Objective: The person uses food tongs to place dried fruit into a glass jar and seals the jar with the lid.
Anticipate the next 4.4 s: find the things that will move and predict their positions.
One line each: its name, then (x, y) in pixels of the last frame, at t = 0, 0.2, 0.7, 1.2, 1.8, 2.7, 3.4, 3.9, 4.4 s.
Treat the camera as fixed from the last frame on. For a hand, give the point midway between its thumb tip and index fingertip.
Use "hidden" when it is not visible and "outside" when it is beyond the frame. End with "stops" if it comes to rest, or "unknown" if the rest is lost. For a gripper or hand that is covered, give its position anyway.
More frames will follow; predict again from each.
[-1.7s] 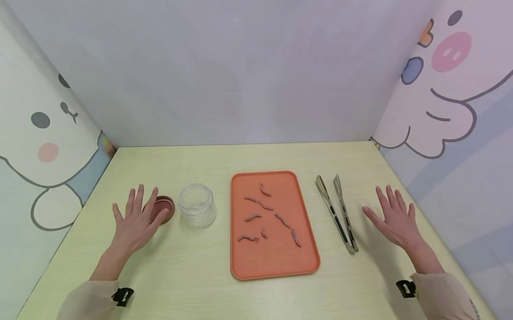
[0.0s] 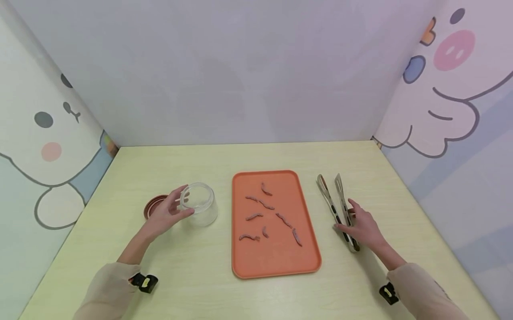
metal food tongs: (341, 214) (341, 214) (341, 200) (340, 194) (321, 197) (297, 198) (292, 199) stops
right hand: (345, 214) (346, 213) (354, 210) (354, 205) (334, 208) (310, 208) (304, 208) stops

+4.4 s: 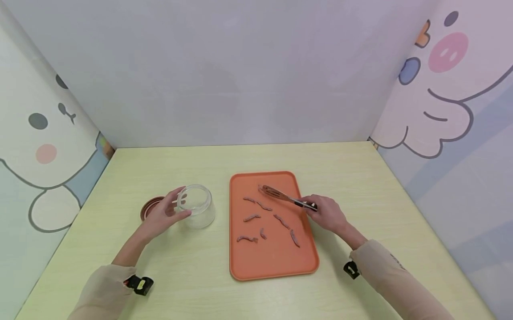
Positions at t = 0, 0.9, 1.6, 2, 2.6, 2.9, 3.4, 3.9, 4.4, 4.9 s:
metal food tongs: (290, 199) (270, 196) (239, 199) (231, 198) (254, 188) (274, 190) (293, 199) (296, 206) (297, 211) (294, 212)
dried fruit strip: (261, 189) (230, 184) (199, 191) (192, 190) (195, 218) stops
right hand: (303, 208) (286, 205) (257, 208) (248, 205) (270, 197) (289, 199) (307, 207) (311, 216) (311, 219) (308, 221)

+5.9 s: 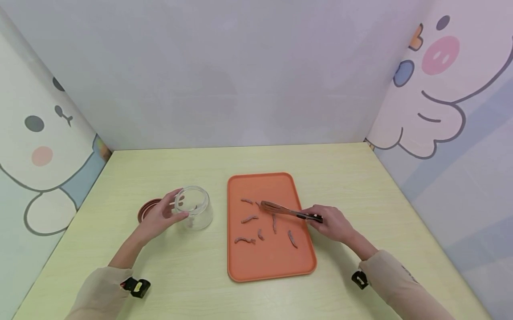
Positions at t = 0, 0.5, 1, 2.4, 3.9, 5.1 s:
metal food tongs: (292, 212) (293, 205) (277, 199) (234, 196) (281, 200) (273, 203)
dried fruit strip: (261, 205) (262, 198) (244, 192) (196, 208) stops
right hand: (305, 221) (307, 213) (293, 207) (250, 204) (292, 207) (285, 210)

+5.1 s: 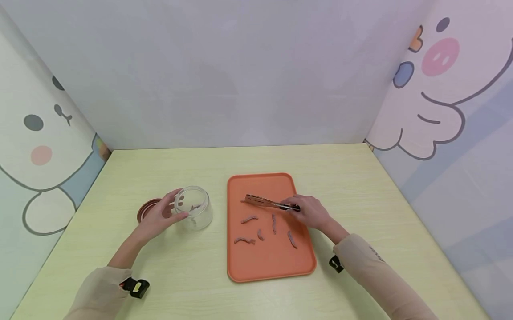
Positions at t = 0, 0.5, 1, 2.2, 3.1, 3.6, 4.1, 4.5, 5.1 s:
metal food tongs: (273, 204) (274, 204) (276, 199) (247, 195) (236, 194) (272, 186) (290, 196) (291, 206) (282, 215)
dried fruit strip: (245, 201) (246, 201) (247, 195) (211, 192) (203, 219) stops
right hand: (285, 210) (286, 210) (288, 206) (263, 204) (251, 202) (284, 195) (303, 204) (303, 212) (295, 219)

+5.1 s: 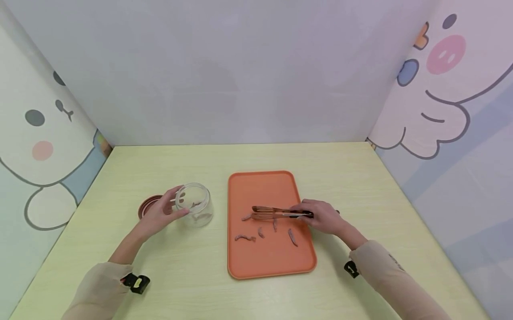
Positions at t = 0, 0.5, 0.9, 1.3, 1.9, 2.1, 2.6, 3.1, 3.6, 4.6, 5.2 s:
metal food tongs: (283, 213) (281, 213) (281, 212) (283, 208) (279, 190) (274, 187) (258, 191) (240, 189) (229, 193) (276, 194) (281, 219)
dried fruit strip: (248, 217) (247, 216) (247, 214) (247, 209) (241, 189) (237, 187) (218, 192) (199, 188) (194, 200) hidden hidden
right hand: (295, 217) (295, 219) (296, 218) (298, 214) (295, 197) (290, 195) (275, 199) (255, 196) (244, 199) (289, 201) (297, 224)

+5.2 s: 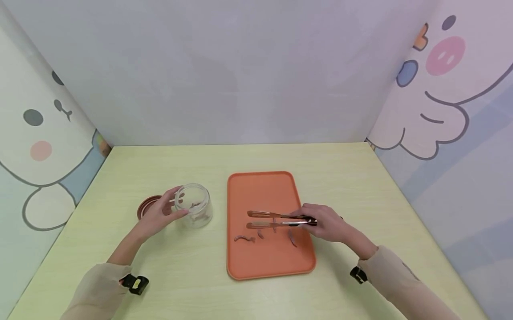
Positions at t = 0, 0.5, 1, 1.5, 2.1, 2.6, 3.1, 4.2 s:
metal food tongs: (281, 220) (282, 235) (281, 236) (280, 236) (283, 229) (289, 209) (286, 195) (257, 190)
dried fruit strip: (244, 238) (244, 238) (244, 238) (243, 238) (245, 228) (251, 204) (246, 190) (215, 185)
right hand: (297, 224) (298, 239) (296, 242) (296, 242) (300, 235) (306, 217) (302, 203) (273, 199)

